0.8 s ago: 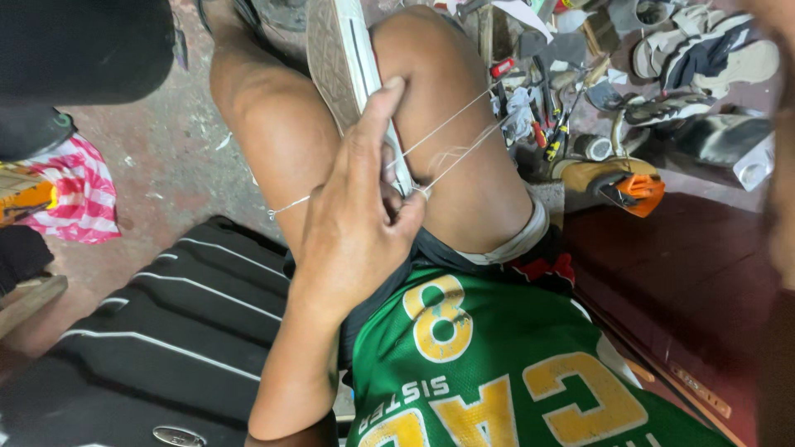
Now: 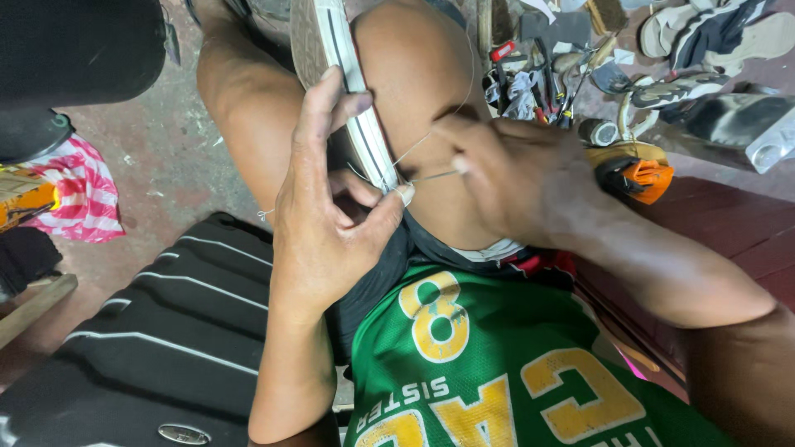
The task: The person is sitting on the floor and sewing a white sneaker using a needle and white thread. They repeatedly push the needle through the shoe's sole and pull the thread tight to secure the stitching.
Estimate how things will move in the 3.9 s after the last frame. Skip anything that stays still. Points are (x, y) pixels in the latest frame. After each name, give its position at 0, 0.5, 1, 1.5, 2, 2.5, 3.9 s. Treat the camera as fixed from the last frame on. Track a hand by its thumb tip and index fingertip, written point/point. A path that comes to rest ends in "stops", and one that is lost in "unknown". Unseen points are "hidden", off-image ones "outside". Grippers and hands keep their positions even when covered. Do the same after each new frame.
white sneaker with brown sole: (342, 81) (334, 108) (339, 108) (339, 109) (334, 100) (337, 110) (354, 101)
sewing awl needle: (447, 173) (433, 185) (427, 174) (431, 171) (405, 189) (422, 191) (440, 121)
white thread: (420, 144) (344, 182) (333, 186) (352, 193) (297, 209) (312, 160) (334, 152)
left hand: (396, 195)/(319, 73) (334, 212)/(299, 147) (315, 203)/(295, 186) (298, 236)/(314, 231) (229, 212)/(205, 248) (354, 199)/(333, 197) (378, 197)/(331, 194)
right hand: (466, 164)/(449, 128) (395, 234)/(380, 162) (385, 204)/(384, 145) (384, 205)/(380, 144) (368, 208)/(360, 162) (396, 245)/(390, 129) (424, 148)/(436, 173)

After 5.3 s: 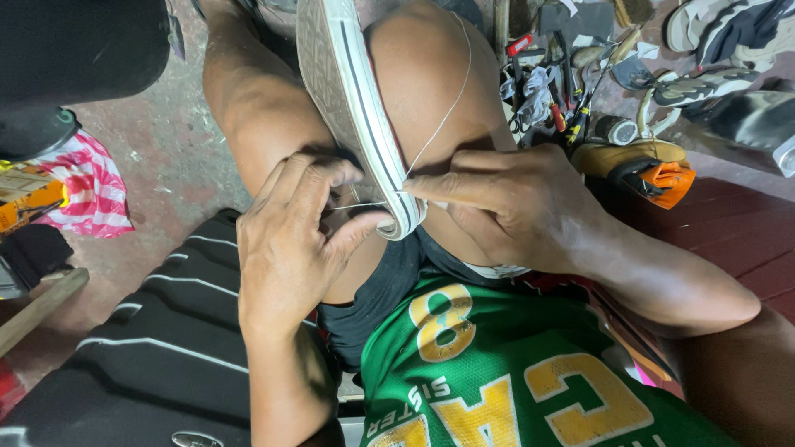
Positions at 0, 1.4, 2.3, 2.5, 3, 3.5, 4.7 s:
white sneaker with brown sole: (352, 103) (339, 125) (343, 138) (345, 136) (343, 123) (341, 122) (348, 107)
sewing awl needle: (416, 196) hidden (410, 198) (408, 194) (407, 191) (406, 194) (446, 199)
white thread: (360, 205) (436, 134) (360, 229) (371, 217) (376, 207) (374, 207) (426, 195)
left hand: (390, 219)/(347, 174) (388, 225)/(349, 184) (318, 215)/(328, 218) (343, 204)/(350, 202) (359, 206)/(364, 200) (369, 205)/(340, 174) (421, 210)/(407, 202)
right hand: (452, 199)/(414, 182) (424, 203)/(412, 199) (427, 200)/(424, 193) (427, 197)/(419, 188) (424, 195)/(414, 185) (410, 207)/(428, 188) (452, 217)/(492, 188)

